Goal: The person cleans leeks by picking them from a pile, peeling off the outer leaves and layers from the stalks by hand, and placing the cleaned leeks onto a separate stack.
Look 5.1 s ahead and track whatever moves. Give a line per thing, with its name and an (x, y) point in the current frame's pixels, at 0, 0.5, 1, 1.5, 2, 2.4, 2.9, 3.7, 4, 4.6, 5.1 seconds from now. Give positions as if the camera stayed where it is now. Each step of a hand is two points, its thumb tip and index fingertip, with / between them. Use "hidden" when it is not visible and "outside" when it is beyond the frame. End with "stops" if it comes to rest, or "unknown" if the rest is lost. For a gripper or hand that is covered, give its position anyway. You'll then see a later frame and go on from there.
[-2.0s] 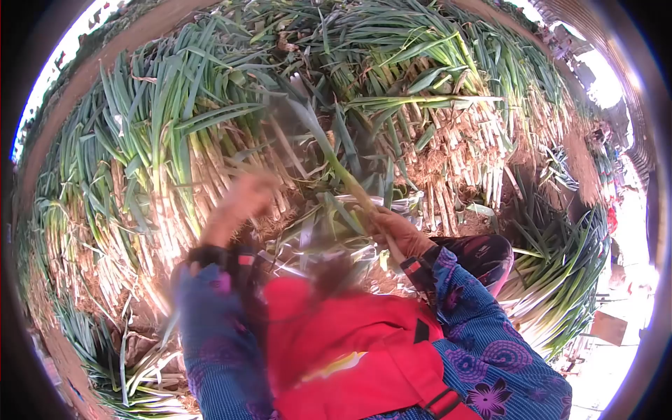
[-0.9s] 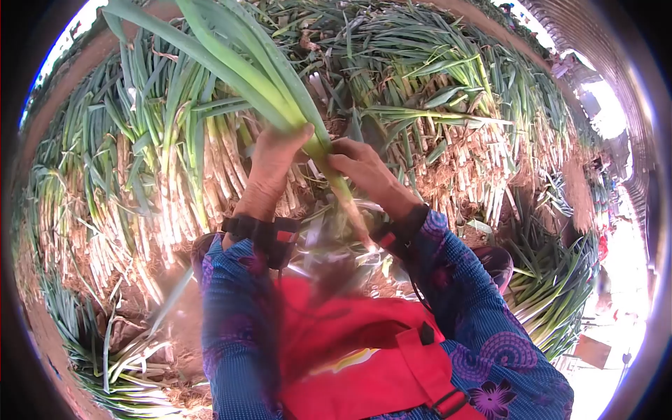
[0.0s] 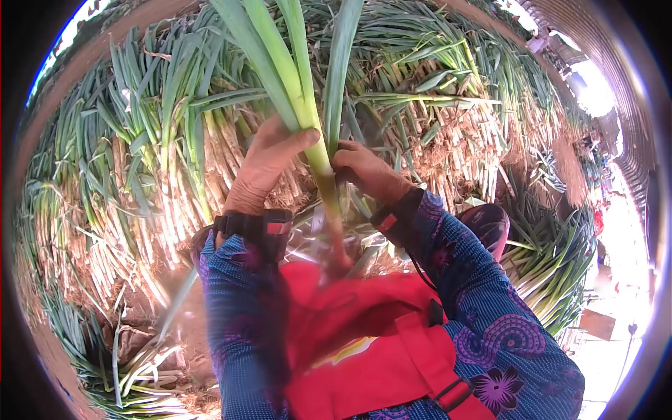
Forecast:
thick leek with long green leaves: (317, 152) (271, 147) (262, 153) (259, 163) (246, 162) (216, 161) (242, 160) (252, 174) (255, 176) (228, 187) (218, 211)
left hand: (314, 131)/(315, 115) (237, 102)/(264, 104) (228, 111)/(241, 107) (235, 119)/(235, 116) (203, 123)/(204, 126) (156, 132)/(165, 134) (190, 109)/(215, 112) (200, 107)/(254, 111) (219, 110)/(271, 112) (185, 158)/(229, 123) (86, 216)/(100, 185)
right hand: (331, 161)/(324, 161) (371, 196)/(364, 198) (295, 184)/(294, 168) (283, 193)/(284, 179) (329, 166)/(328, 156) (415, 153)/(414, 148) (306, 204)/(297, 191) (307, 226)/(298, 231) (304, 235)/(298, 234) (332, 205)/(328, 194) (420, 181)/(423, 181)

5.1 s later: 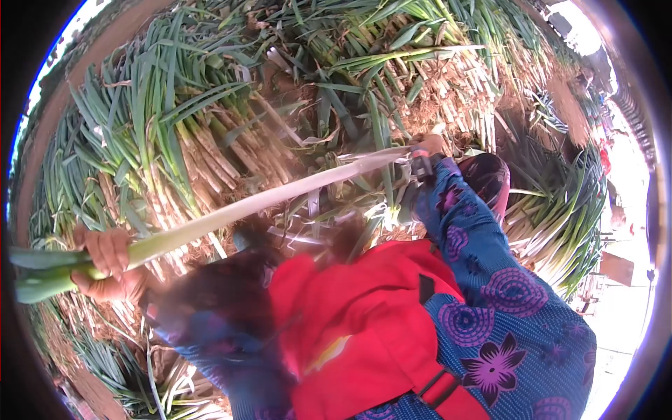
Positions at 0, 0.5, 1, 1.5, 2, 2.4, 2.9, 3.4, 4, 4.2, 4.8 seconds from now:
thick leek with long green leaves: (189, 231) (176, 218) (180, 213) (176, 222) (185, 225) (148, 266) (99, 370) outside hidden hidden hidden
left hand: (75, 275)/(80, 243) (82, 238)/(97, 226) (131, 228)/(127, 223) (112, 244)/(117, 238) (109, 251)/(118, 246) (103, 276)/(106, 265) (111, 392)/(102, 378) outside (119, 334)/(110, 321) (97, 223)/(97, 205) (186, 137)/(190, 131)
right hand: (410, 142)/(413, 142) (372, 124)/(370, 114) (336, 178)/(325, 165) (341, 150)/(338, 149) (361, 158)/(355, 147) (315, 245)/(312, 243) (237, 334)/(239, 333) (219, 270)/(218, 271) (331, 184)/(330, 190) (326, 187)/(325, 193) (288, 137)/(283, 137)

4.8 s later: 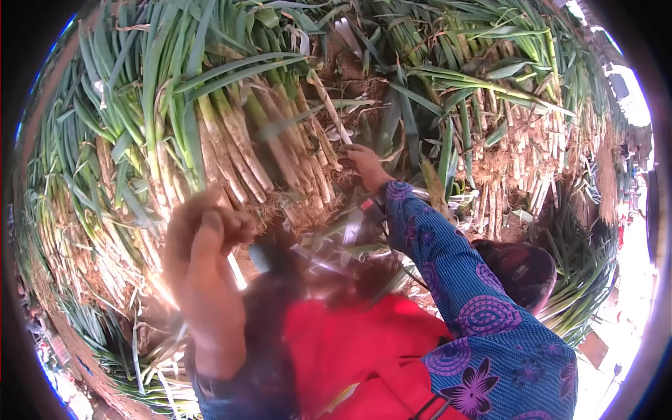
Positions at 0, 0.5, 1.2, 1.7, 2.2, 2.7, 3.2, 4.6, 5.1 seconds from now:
slender leek with short green leaves: (326, 101) (317, 85) (377, 143) (456, 243) (496, 241) (433, 232) (404, 240) (421, 276) (415, 330)
left hand: (205, 217)/(214, 192) (236, 207)/(243, 191) (285, 208)/(294, 196) (421, 178)/(421, 177) (513, 205)/(501, 163) (455, 246)/(445, 210) (419, 245)/(411, 212) (405, 280)/(407, 240) (421, 356)/(453, 302)
right hand: (347, 152)/(339, 148) (326, 110)/(334, 108) (400, 183)/(387, 185) (474, 310)/(449, 297) (483, 278)/(478, 243) (432, 246)/(425, 227) (416, 255)/(408, 226) (436, 302)/(413, 273) (431, 307)/(395, 300)

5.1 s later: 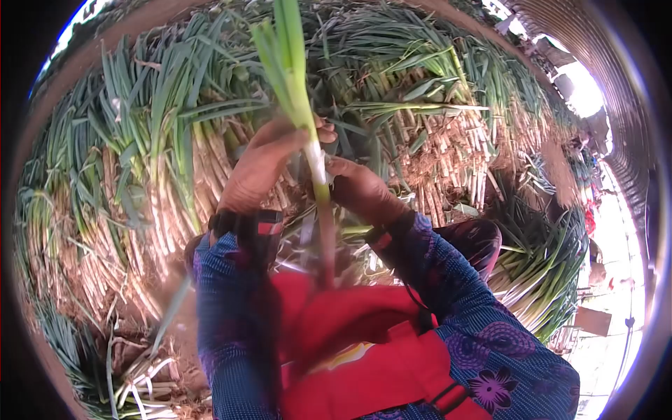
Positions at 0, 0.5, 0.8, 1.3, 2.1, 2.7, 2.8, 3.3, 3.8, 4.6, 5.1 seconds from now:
slender leek with short green leaves: (315, 160) (318, 165) (323, 171) (311, 157) (280, 174) (229, 175) (229, 162) (363, 162) (433, 155) (449, 166) (440, 173)
left hand: (304, 131)/(318, 123) (316, 143)/(326, 132) (318, 136)/(329, 130) (293, 117)/(305, 112) (263, 111)/(294, 120) (184, 120)/(212, 119) (204, 121)/(228, 121) (372, 135)/(376, 138) (412, 179)/(408, 164) (433, 192)/(425, 188) (426, 188)/(426, 181)
right hand: (327, 162)/(309, 166) (327, 170)/(313, 176) (328, 207)/(327, 213) (335, 182)/(317, 180) (316, 186)/(309, 191) (407, 191)/(407, 189) (408, 189)/(409, 185) (369, 166)/(351, 160) (463, 119)/(453, 123) (462, 132)/(454, 137) (456, 135)/(453, 141)

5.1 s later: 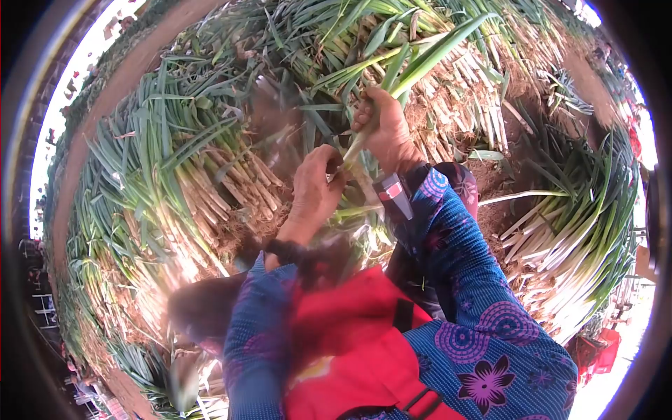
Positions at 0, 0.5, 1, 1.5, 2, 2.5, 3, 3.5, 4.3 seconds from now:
slender leek with short green leaves: (357, 145) (353, 149) (336, 140) (352, 139) (358, 135) (362, 133) (369, 136) (374, 142) (372, 146)
left hand: (343, 171)/(336, 163) (339, 171)/(337, 160) (331, 167)/(323, 156) (275, 183)/(267, 173) (322, 190)/(318, 181) (335, 180)/(336, 173) (320, 171)/(326, 173) (262, 206)/(261, 194) (324, 198)/(326, 196)
right hand: (368, 86)/(368, 95) (374, 97)/(372, 103) (347, 83)/(339, 86) (385, 74)/(379, 82) (410, 67)/(386, 73) (396, 72)/(376, 77) (418, 66)/(384, 73) (444, 61)/(406, 64) (428, 60)/(386, 72)

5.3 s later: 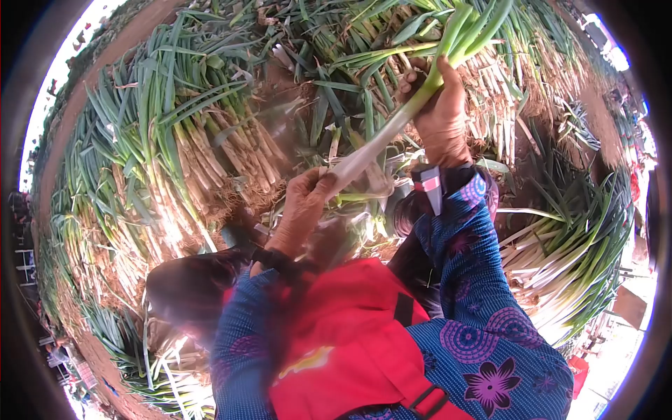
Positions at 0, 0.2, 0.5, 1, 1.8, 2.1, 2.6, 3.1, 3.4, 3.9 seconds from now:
slender leek with short green leaves: (394, 126) (389, 128) (390, 124) (398, 140) (408, 139) (412, 135) (434, 129) (440, 139) (437, 146) (424, 143)
left hand: (333, 175)/(339, 177) (335, 167)/(340, 170) (339, 169)/(345, 173) (344, 182)/(354, 184) (306, 176)/(309, 183) (217, 201)/(219, 203) (265, 176)/(263, 162) (346, 216)/(349, 209) (336, 213)/(342, 213) (277, 196)/(287, 192)
right hand: (444, 58)/(415, 63) (434, 67)/(416, 74) (452, 57)/(427, 63) (482, 69)/(452, 80) (499, 65)/(473, 69) (522, 71)/(499, 70) (543, 90)/(520, 78) (533, 82)/(511, 80) (537, 87)/(514, 86) (528, 77)/(504, 76)

